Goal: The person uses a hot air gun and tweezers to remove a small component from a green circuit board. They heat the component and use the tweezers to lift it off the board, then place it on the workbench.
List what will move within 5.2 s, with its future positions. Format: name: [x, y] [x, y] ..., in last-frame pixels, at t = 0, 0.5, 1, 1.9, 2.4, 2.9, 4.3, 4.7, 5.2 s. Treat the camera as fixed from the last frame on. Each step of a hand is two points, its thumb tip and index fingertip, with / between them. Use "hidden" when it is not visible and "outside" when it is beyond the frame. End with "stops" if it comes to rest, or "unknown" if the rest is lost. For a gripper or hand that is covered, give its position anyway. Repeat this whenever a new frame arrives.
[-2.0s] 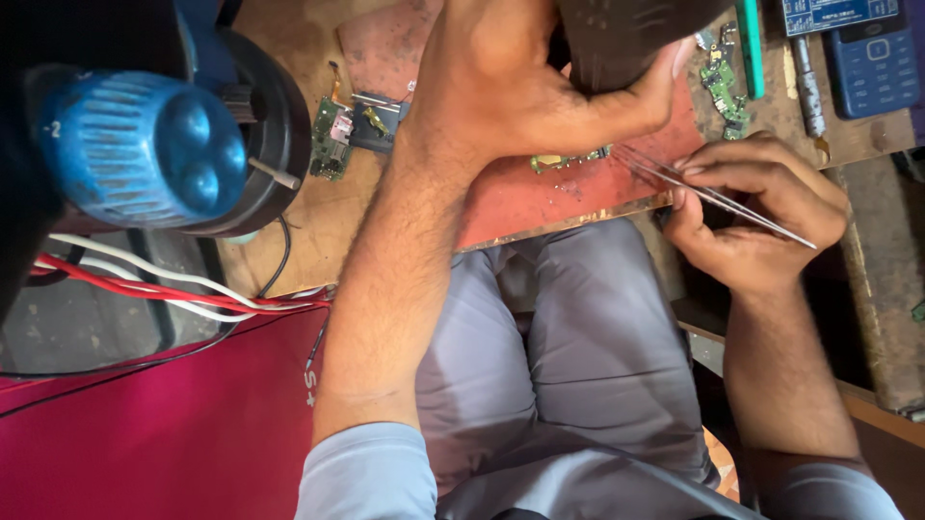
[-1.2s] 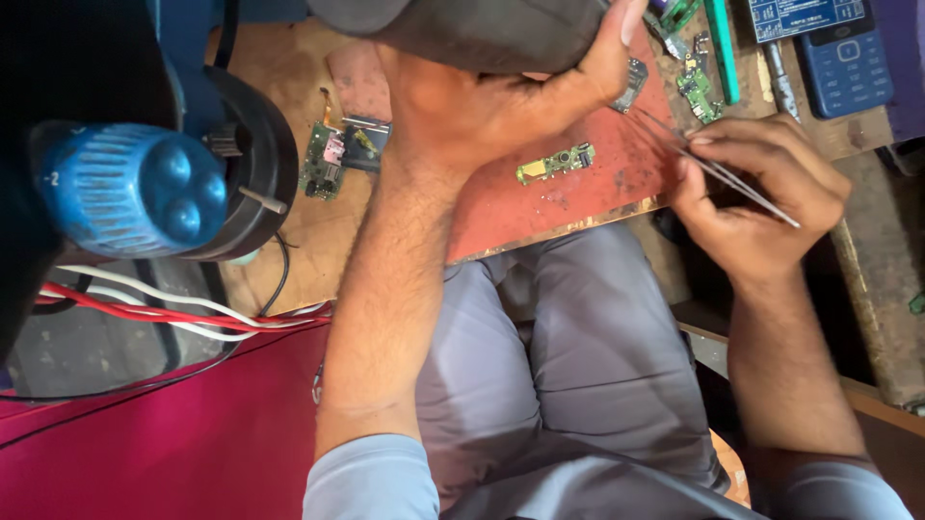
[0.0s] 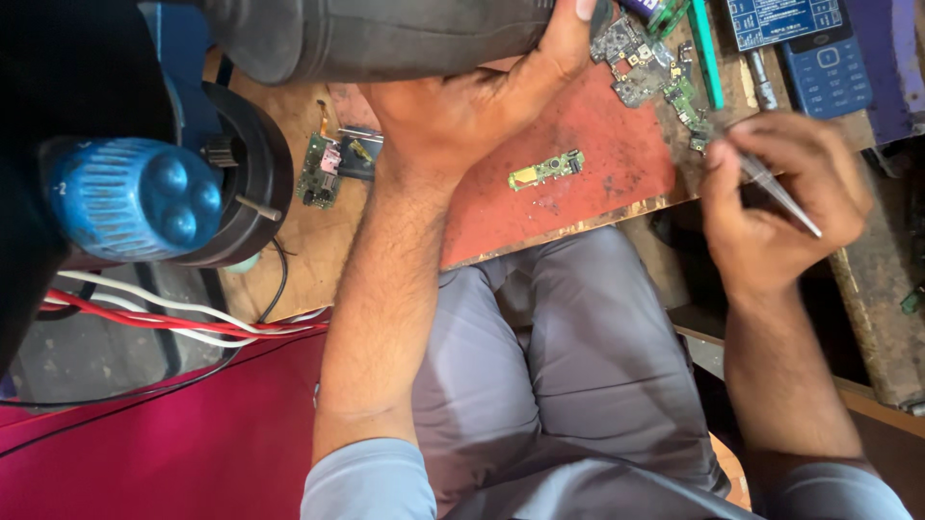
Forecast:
black hot air gun: [405, 35] [423, 29] [416, 30] [410, 35] [409, 38] [411, 39] [365, 27] [378, 16] [404, 35]
metal tweezers: [763, 176] [669, 221] [658, 238] [635, 241] [634, 240] [637, 244] [832, 171] [847, 160] [803, 188]
narrow green circuit board: [546, 170] [546, 170] [546, 170] [546, 170] [546, 170] [546, 170] [740, 71] [733, 54] [733, 54]
left hand: [585, 20]/[565, 6] [591, 1]/[559, 8] [581, 6]/[574, 6] outside/[550, 29] outside/[541, 40] outside/[540, 48] outside [600, 9]/outside [597, 12]/[550, 12]
right hand: [713, 139]/[735, 137] [632, 214]/[658, 194] [627, 225]/[646, 221] [616, 225]/[633, 229] [616, 225]/[634, 230] [615, 228]/[633, 232] [809, 171]/[831, 156] [811, 154]/[836, 140] [764, 178]/[800, 169]

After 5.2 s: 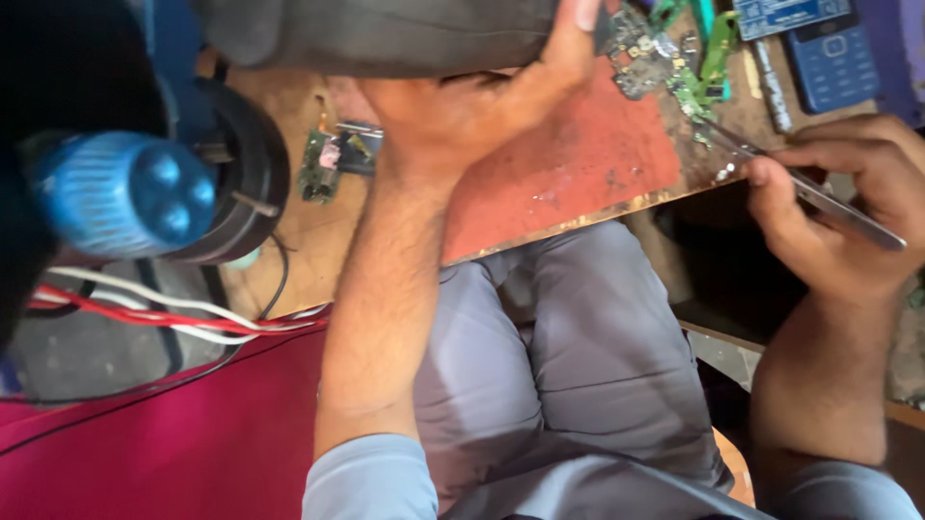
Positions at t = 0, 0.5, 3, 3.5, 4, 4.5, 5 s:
black hot air gun: [397, 35] [427, 45] hidden [483, 42] [427, 35] [309, 39] [368, 55]
metal tweezers: [802, 183] [788, 156] hidden [694, 134] [635, 120] [644, 103] [647, 131]
green circuit board with white label and attached black module: [321, 166] [321, 166] [463, 154] [540, 142] [548, 151] [561, 135] [558, 155]
left hand: [587, 9]/[541, 10] [575, 18]/[531, 36] unknown
right hand: [763, 174]/[799, 165] [767, 173]/[791, 148] [480, 149]/[489, 113] [643, 141]/[660, 114] [543, 197]/[607, 129] [573, 165]/[608, 112] [626, 164]/[620, 130]

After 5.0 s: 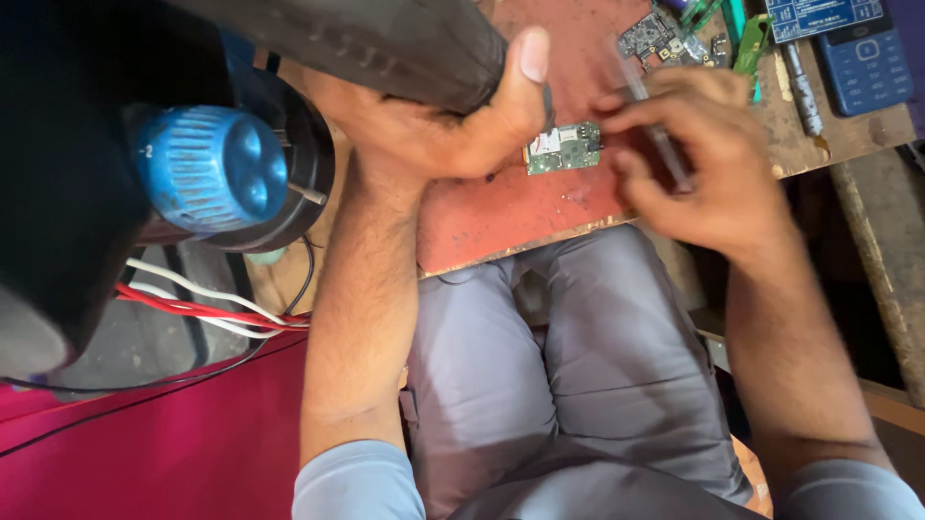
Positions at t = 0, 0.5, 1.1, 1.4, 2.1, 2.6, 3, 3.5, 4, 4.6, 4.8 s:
black hot air gun: [376, 40] [486, 55] [516, 63] [526, 64] [509, 67] [514, 71] [515, 65] [511, 48] [526, 54] [538, 57] [540, 57]
metal tweezers: [653, 123] [721, 180] [691, 183] [686, 183] [680, 182] [679, 180] [679, 177] stops
left hand: [526, 46]/[465, 29] [593, 79]/[536, 69] [600, 95]/[556, 59] [597, 87]/[544, 56] [600, 92]/[541, 81] [597, 94]/[529, 63] [593, 95]/[542, 58] [596, 94]/[551, 60] [603, 92]/[563, 61] [602, 101]/[564, 69] [603, 96]/[557, 63]
right hand: [632, 156]/[626, 122] [698, 167]/[705, 146] [657, 178]/[668, 156] stops

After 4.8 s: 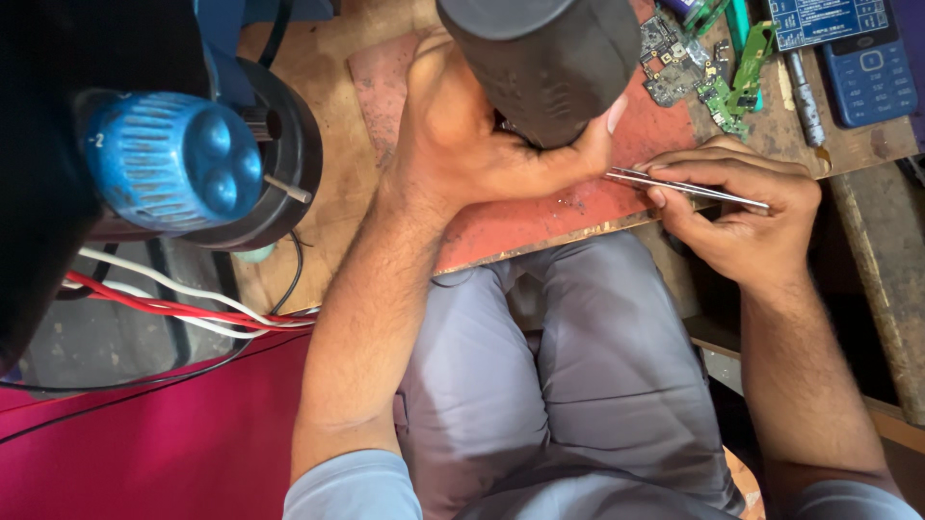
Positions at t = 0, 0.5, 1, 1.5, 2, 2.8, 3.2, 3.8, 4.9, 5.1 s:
metal tweezers: [685, 188] [686, 189] [686, 190] [685, 190] [685, 190] [683, 190] [681, 188] [679, 191] [692, 171] [688, 164]
left hand: [606, 104]/[561, 68] [606, 106]/[560, 69] [606, 109]/[568, 73] [608, 108]/[568, 69] [608, 109]/[564, 65] [606, 102]/[561, 60] [603, 97]/[557, 59] [600, 93]/[555, 58] [613, 85]/[562, 41] [613, 85]/[561, 41]
right hand: [654, 186]/[662, 171] [654, 187]/[662, 171] [654, 187]/[662, 172] [653, 186]/[663, 172] [652, 188]/[663, 172] [651, 186]/[662, 169] [653, 191]/[663, 168] [663, 196]/[669, 172] [689, 175]/[702, 155] [690, 167]/[700, 149]

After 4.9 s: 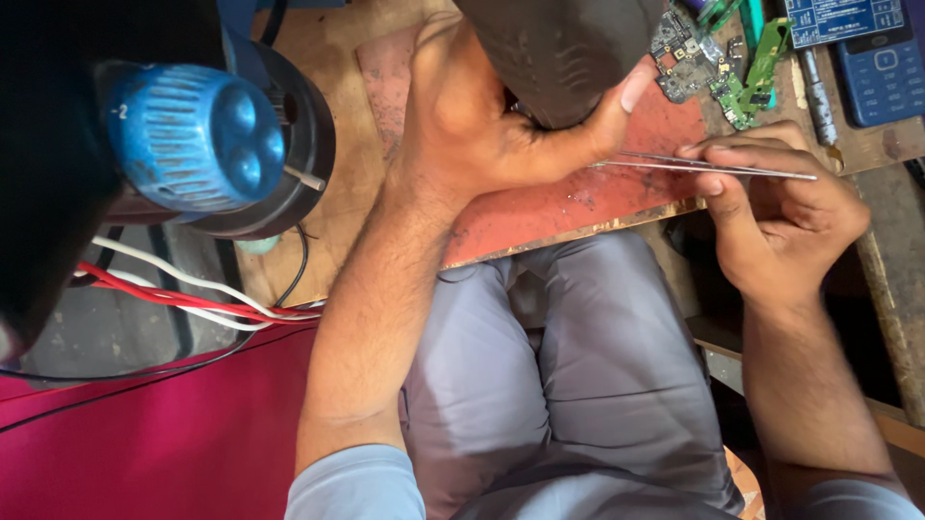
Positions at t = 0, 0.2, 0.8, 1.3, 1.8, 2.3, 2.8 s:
black hot air gun: [564, 51] [567, 51] [568, 53] [579, 57] stops
left hand: [632, 77]/[581, 29] [632, 76]/[580, 29] [628, 85]/[571, 31] [621, 104]/[567, 36] stops

